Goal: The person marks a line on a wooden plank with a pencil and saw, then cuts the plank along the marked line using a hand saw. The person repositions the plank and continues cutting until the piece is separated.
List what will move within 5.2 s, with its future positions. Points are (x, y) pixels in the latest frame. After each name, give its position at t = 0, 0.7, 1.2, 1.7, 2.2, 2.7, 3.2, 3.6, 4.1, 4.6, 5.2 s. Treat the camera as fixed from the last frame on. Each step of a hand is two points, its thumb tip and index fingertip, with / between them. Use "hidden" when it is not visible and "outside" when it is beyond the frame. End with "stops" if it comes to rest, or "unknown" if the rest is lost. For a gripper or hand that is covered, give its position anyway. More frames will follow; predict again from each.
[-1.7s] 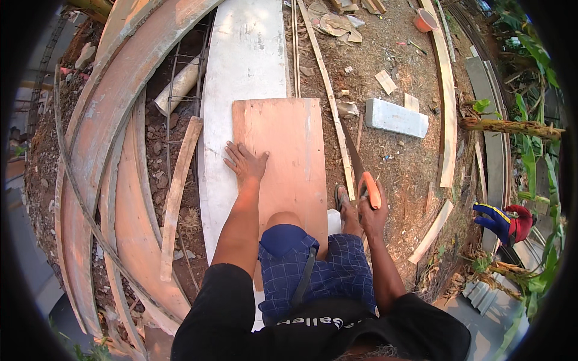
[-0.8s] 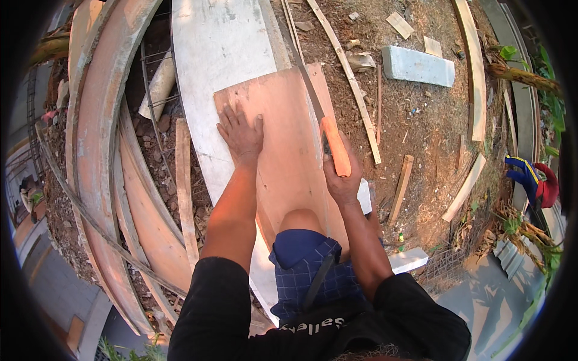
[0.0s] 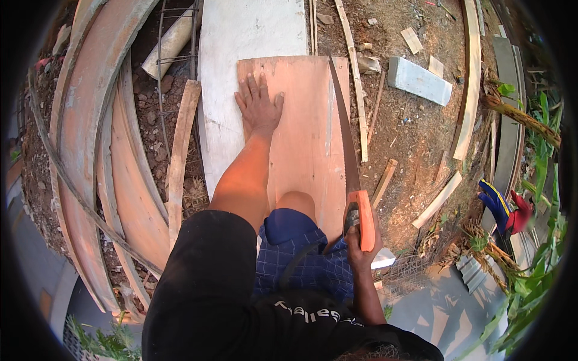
hand saw with orange handle: (351, 167) (350, 91) (354, 104) (357, 124) (361, 153) (362, 164) (361, 169) (360, 175) (363, 179) (359, 173) (363, 185)
right hand: (360, 210)/(370, 182) (362, 134)/(366, 112) (365, 141)/(369, 122) (368, 167)/(370, 153) (368, 197)/(375, 170) (373, 208)/(378, 181) (371, 225)/(380, 198) (369, 228)/(379, 201) (371, 237)/(381, 216) (369, 234)/(377, 208) (371, 244)/(381, 217)

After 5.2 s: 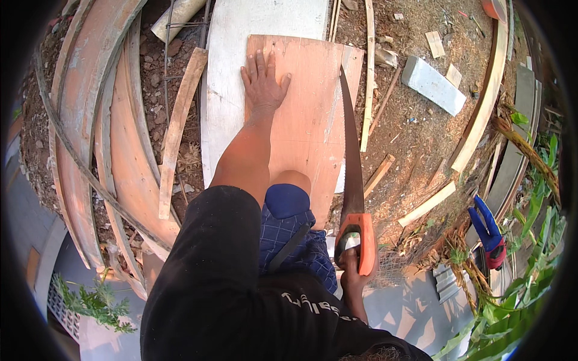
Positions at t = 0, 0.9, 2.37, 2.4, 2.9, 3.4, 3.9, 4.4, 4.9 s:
hand saw with orange handle: (353, 180) (347, 179) (351, 197) (351, 204) (350, 204) (348, 206) (347, 206) (346, 202) (344, 196)
right hand: (350, 240)/(364, 216) (344, 227)/(357, 204) (352, 207)/(366, 183) (353, 213)/(367, 189) (345, 260)/(359, 237) (340, 263)/(356, 241) (340, 260)/(355, 236) (340, 257)/(353, 235) (338, 250)/(352, 229)

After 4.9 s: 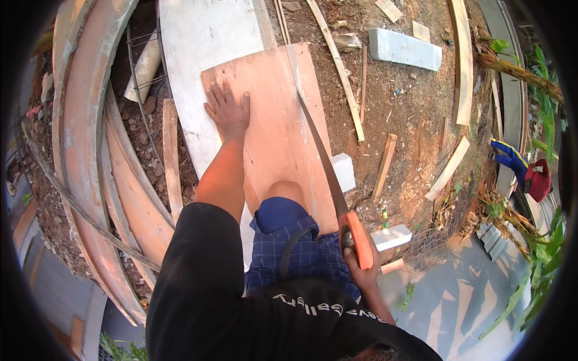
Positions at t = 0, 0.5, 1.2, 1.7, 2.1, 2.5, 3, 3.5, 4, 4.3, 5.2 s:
hand saw with orange handle: (334, 187) (334, 189) (334, 180) (334, 190) (336, 206) (330, 184) (331, 185) (331, 185) (332, 192) (322, 160) (337, 194)
right hand: (346, 244)/(354, 217) (346, 244)/(353, 217) (344, 225)/(350, 202) (342, 235)/(350, 209) (343, 264)/(352, 239) (334, 236)/(346, 210) (336, 235)/(347, 210) (335, 235)/(347, 209) (336, 241)/(348, 216) (328, 203)/(337, 180) (346, 236)/(352, 211)

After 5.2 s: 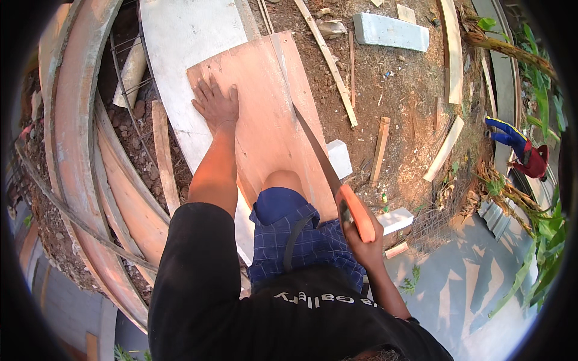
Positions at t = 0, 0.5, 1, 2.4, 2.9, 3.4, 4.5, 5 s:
hand saw with orange handle: (332, 178) (324, 171) (326, 175) (346, 214) (343, 201) (331, 178) (398, 240) (392, 238)
right hand: (346, 219)/(350, 194) (337, 213)/(341, 187) (337, 216)/(342, 190) (362, 262)/(368, 234) (362, 242)/(364, 215) (350, 215)/(353, 207) (403, 279)/(402, 274) (398, 261)/(401, 252)

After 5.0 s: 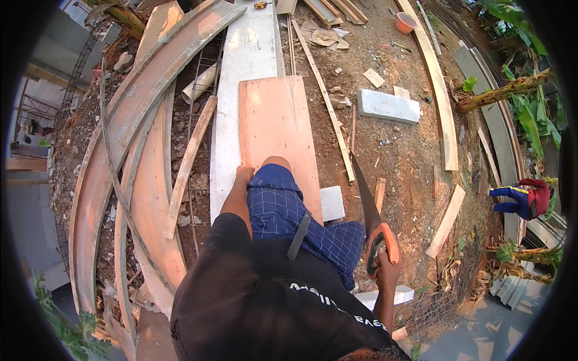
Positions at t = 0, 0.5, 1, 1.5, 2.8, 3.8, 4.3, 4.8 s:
reddish plywood board: (278, 144) (288, 147) (289, 153) (292, 154) (205, 127) (254, 195) (262, 137) (268, 150)
hand saw with orange handle: (371, 217) (348, 201) (333, 203) (338, 207) (370, 192) (418, 248) (437, 210) (439, 116)
left hand: (257, 170)/(246, 163) (271, 175)/(253, 165) (262, 169)/(252, 163) (259, 168)/(258, 167) (175, 167)/(182, 168) (219, 217)/(209, 220) (235, 170)/(223, 170) (266, 173)/(255, 176)
right hand: (382, 250)/(385, 243) (335, 212)/(348, 197) (324, 209)/(333, 194) (329, 213)/(338, 198) (364, 203)/(374, 188) (418, 248)/(418, 248) (433, 211)/(434, 212) (438, 117)/(442, 119)

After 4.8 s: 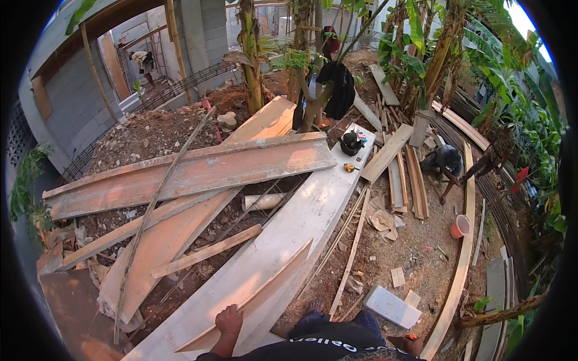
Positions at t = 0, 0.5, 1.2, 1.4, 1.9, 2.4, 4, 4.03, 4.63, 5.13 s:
reddish plywood board: (256, 300) (258, 306) (254, 303) (262, 298) (275, 284) (274, 291) (275, 289) (277, 289) (280, 270) (285, 238)
hand saw with orange handle: (408, 338) (389, 284) (382, 272) (386, 264) (385, 260) (381, 274) (377, 275) (377, 276) (375, 275) (375, 264)
left hand: (243, 312)/(234, 308) (252, 318)/(244, 318) (242, 321)/(233, 320) (253, 311)/(238, 300) (256, 302)/(249, 297) (260, 302)/(251, 298) (261, 307)/(253, 302) (262, 307)/(253, 302) (261, 293)/(252, 291) (279, 273)/(268, 274)
right hand: (406, 339)/(409, 341) (386, 290)/(389, 283) (377, 277)/(383, 276) (382, 269)/(385, 268) (383, 265)/(386, 264) (378, 277)/(380, 277) (373, 281)/(377, 281) (373, 280)/(377, 281) (375, 282)/(376, 281) (373, 267)/(373, 268)

